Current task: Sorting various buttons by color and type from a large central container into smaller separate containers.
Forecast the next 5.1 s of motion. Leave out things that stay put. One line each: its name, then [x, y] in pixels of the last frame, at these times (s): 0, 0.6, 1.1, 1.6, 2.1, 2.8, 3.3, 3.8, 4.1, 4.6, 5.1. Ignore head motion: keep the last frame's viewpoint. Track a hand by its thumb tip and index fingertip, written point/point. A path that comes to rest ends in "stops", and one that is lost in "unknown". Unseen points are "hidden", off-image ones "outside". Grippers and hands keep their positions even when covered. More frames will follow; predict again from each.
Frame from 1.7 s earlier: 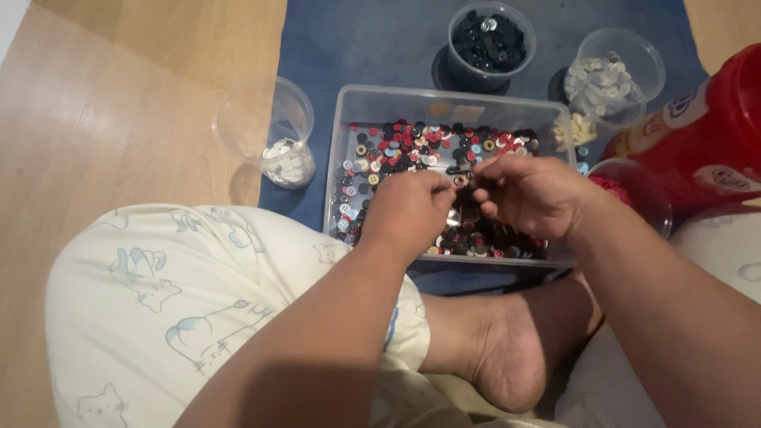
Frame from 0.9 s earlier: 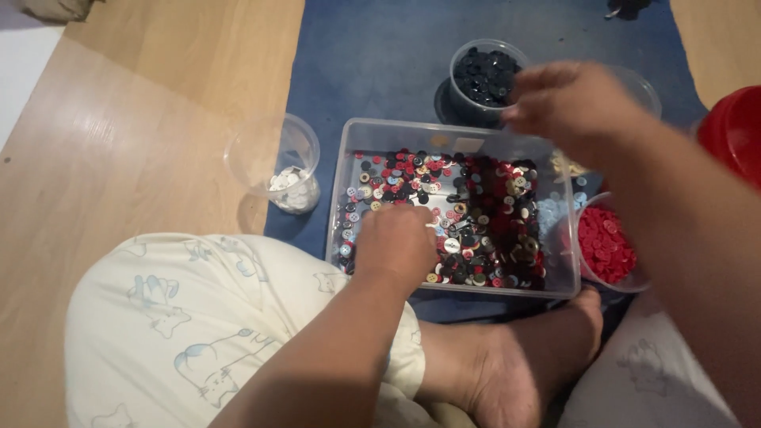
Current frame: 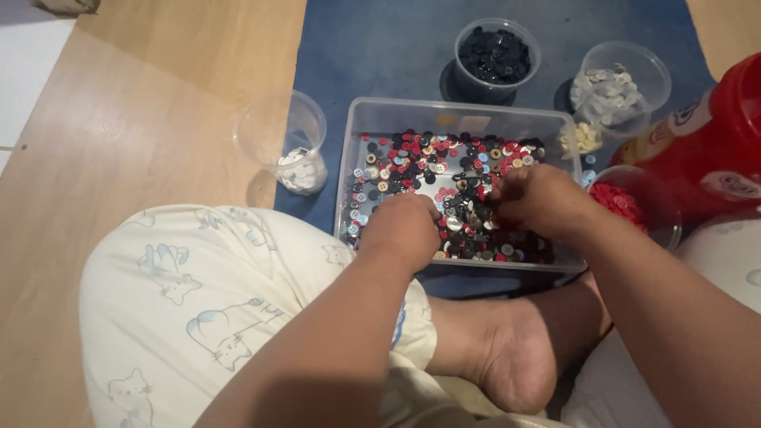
dark round button: hidden [460, 212] [473, 197] [455, 215] hidden hidden hidden hidden hidden hidden hidden
left hand: [426, 232]/[435, 221] [431, 235]/[438, 231] [445, 223]/[452, 221] [441, 215]/[447, 219] [438, 215]/[439, 224] [451, 214]/[455, 212] [421, 206]/[428, 197] [422, 212]/[425, 201] [430, 211]/[431, 203] [431, 215]/[434, 206] [440, 228]/[444, 233]
right hand: [502, 213]/[496, 202] [472, 219]/[467, 207] [480, 202]/[482, 193] [465, 220]/[462, 214] [528, 82]/[531, 59] [471, 205]/[465, 193] [486, 195]/[482, 190] [445, 199]/[438, 201] [462, 199]/[460, 195] [647, 88]/[673, 54] [498, 251]/[491, 253]

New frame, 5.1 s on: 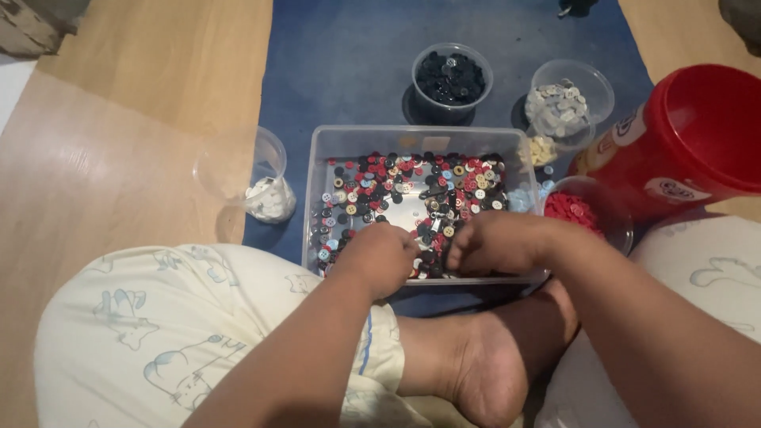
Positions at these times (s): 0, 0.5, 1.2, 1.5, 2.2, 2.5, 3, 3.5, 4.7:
left hand: [408, 252]/[414, 256] [422, 264]/[430, 261] [401, 235]/[413, 228] [398, 235]/[410, 229] [405, 233]/[412, 226] [404, 233]/[410, 232] [406, 265]/[419, 263] [401, 249]/[413, 241] [406, 248]/[413, 243]
right hand: [464, 271]/[459, 273] [474, 275]/[462, 274] [471, 244]/[464, 235] [457, 240]/[450, 231] [466, 204]/[462, 196] [584, 116]/[593, 103] [486, 228]/[473, 222] [446, 269]/[437, 260] [440, 263]/[429, 257]

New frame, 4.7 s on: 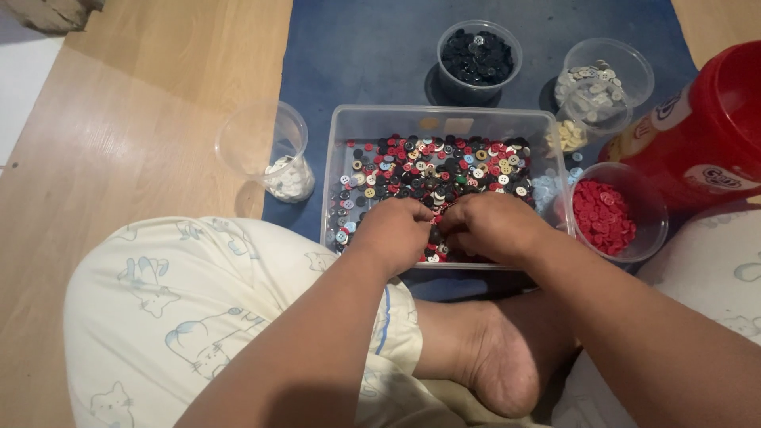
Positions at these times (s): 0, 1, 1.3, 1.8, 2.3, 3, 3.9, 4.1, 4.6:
left hand: [422, 225]/[428, 221] [420, 227]/[429, 230] [419, 229]/[432, 223] [416, 223]/[425, 220] [416, 226]/[431, 222] [416, 224]/[430, 221] [413, 233]/[416, 230] [390, 206]/[399, 199] [395, 220]/[397, 220]
right hand: [456, 242]/[444, 236] [481, 178]/[479, 176] [474, 218]/[456, 212] [491, 203]/[482, 200] [464, 218]/[459, 202] [470, 203]/[471, 198] [448, 238]/[429, 228] [476, 188]/[460, 169] [452, 228]/[440, 217]

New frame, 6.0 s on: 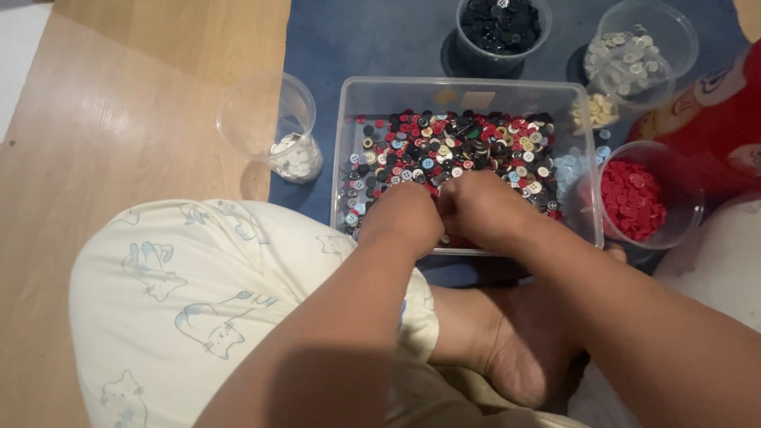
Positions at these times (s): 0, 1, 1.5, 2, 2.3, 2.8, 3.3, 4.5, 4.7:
small red button: hidden hidden hidden hidden hidden hidden hidden [424, 163] [439, 171]
left hand: [415, 220]/[420, 222] [407, 193]/[414, 184] [402, 197]/[396, 161] [389, 185]/[405, 163] [388, 174]/[396, 166] [399, 188]/[410, 181] [436, 203]/[438, 197] [419, 167]/[421, 162] [435, 179]/[440, 174]
right hand: [446, 227]/[444, 222] [654, 171]/[643, 163] [504, 179]/[487, 150] [490, 202]/[479, 187] [498, 211]/[489, 199] [495, 204]/[486, 204] [474, 203]/[471, 192] [458, 206]/[460, 208] [462, 192]/[456, 184]

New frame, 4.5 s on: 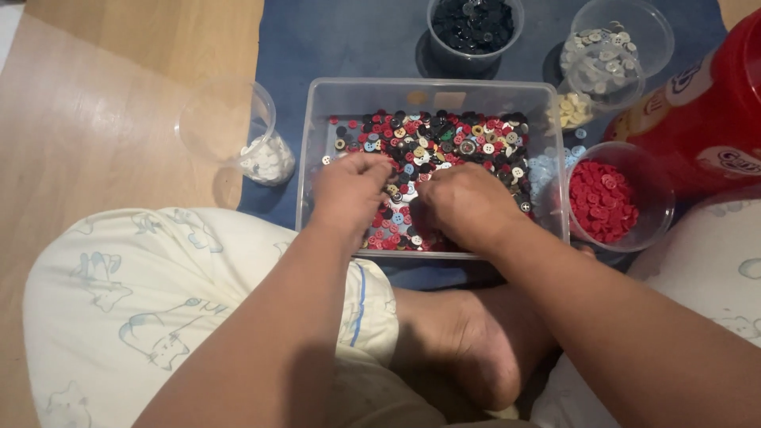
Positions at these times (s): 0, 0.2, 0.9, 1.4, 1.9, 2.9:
small red button: hidden hidden [412, 176] [408, 168] [485, 95] hidden
small red button: [392, 164] [407, 172] hidden hidden [410, 165] [415, 161]
left hand: [386, 168]/[390, 163] [403, 180]/[409, 175] [411, 191]/[410, 183] [411, 182]/[409, 169] [405, 175]/[405, 165] [413, 167]/[409, 157]
right hand: [428, 207]/[431, 208] [431, 192]/[426, 185] [417, 184]/[413, 175] [418, 172]/[412, 171] [495, 98]/[495, 95] [419, 163]/[420, 163]

